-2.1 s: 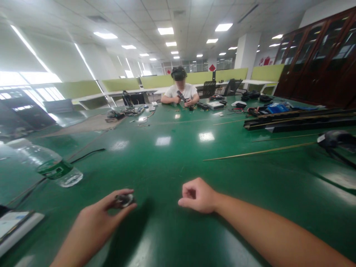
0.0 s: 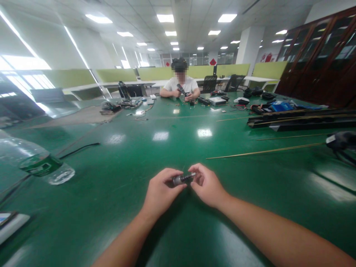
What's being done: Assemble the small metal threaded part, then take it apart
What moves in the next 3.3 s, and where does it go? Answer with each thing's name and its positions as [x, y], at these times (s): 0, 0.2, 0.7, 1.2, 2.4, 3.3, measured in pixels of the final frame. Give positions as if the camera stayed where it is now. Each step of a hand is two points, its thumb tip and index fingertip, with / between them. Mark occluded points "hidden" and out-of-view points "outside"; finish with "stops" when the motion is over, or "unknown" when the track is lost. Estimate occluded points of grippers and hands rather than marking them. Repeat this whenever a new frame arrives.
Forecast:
right hand: [194, 184]/[189, 174] [193, 185]/[187, 179] [190, 185]/[187, 182] [186, 185]/[187, 184] [187, 186]/[190, 182] [188, 183]/[190, 179]

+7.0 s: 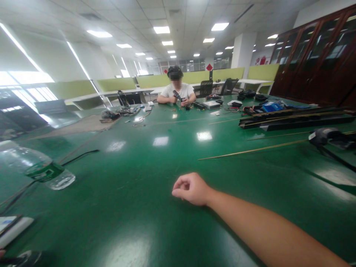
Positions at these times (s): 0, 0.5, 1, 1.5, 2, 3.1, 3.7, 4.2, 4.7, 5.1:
small metal threaded part: [29, 259] [77, 222] [104, 202] [172, 176] [169, 179] [175, 179] [176, 181] [176, 184] stops
right hand: [172, 195]/[174, 193] [172, 196]/[174, 194] [172, 199]/[174, 196] [178, 185]/[175, 172] [178, 190]/[174, 174] [179, 191]/[177, 172] [181, 186]/[179, 179] [180, 187]/[180, 184] stops

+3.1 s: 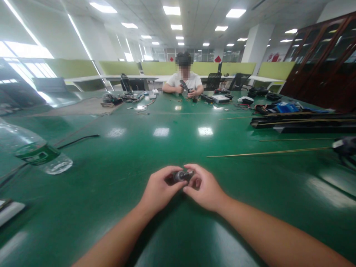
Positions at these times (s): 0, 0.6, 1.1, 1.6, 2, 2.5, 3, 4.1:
small metal threaded part: [182, 176] [184, 178] [183, 181] [182, 180] [181, 181] [180, 179] [177, 178] [172, 172]
left hand: [185, 182]/[184, 173] [184, 182]/[187, 175] [184, 184]/[189, 176] [184, 184]/[187, 176] [182, 183]/[186, 175] [182, 182]/[184, 175] [180, 181]/[183, 173] [176, 176]/[175, 167]
right hand: [186, 189]/[184, 168] [188, 185]/[187, 176] [188, 185]/[188, 182] [188, 186]/[190, 183] [189, 186]/[190, 183] [186, 184]/[189, 182] [187, 181]/[189, 180] [194, 168]/[195, 175]

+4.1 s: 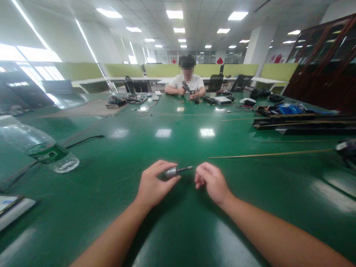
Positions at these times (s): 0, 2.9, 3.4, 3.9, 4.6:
small metal threaded part: [175, 171] outside [67, 225] [101, 201] [182, 179]
right hand: [196, 168]/[197, 175] [183, 200]/[185, 193] [183, 201]/[185, 194] [183, 201]/[186, 196] [191, 171]/[192, 190]

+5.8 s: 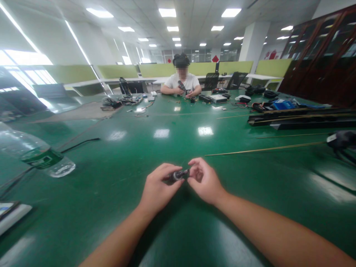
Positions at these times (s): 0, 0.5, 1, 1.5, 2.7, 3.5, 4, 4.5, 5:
left hand: [182, 179]/[183, 171] [179, 179]/[179, 173] [183, 181]/[181, 177] [182, 181]/[179, 177] [179, 181]/[177, 176] [179, 180]/[177, 176] [177, 180]/[176, 175] stops
right hand: [190, 180]/[189, 167] [187, 180]/[185, 175] [188, 182]/[184, 178] [186, 182]/[184, 179] [186, 182]/[184, 178] [185, 182]/[185, 178] stops

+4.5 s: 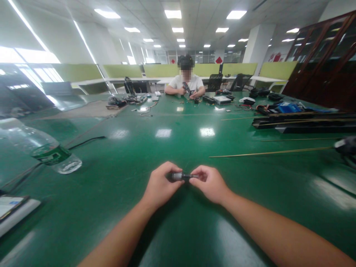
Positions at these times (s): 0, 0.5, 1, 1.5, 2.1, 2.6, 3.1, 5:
small metal threaded part: [181, 177] [180, 176] [179, 175] [169, 163] [130, 178] [97, 201] [18, 256] [18, 256]
left hand: [181, 179]/[180, 174] [180, 179]/[180, 173] [180, 177]/[179, 172] [175, 166]/[170, 160] [134, 179]/[121, 164] unknown
right hand: [191, 180]/[191, 178] [191, 180]/[191, 177] [192, 179]/[193, 176] [204, 160]/[202, 171] [198, 163]/[200, 179] [195, 165]/[198, 180] [190, 174]/[198, 189] [180, 194]/[193, 201]

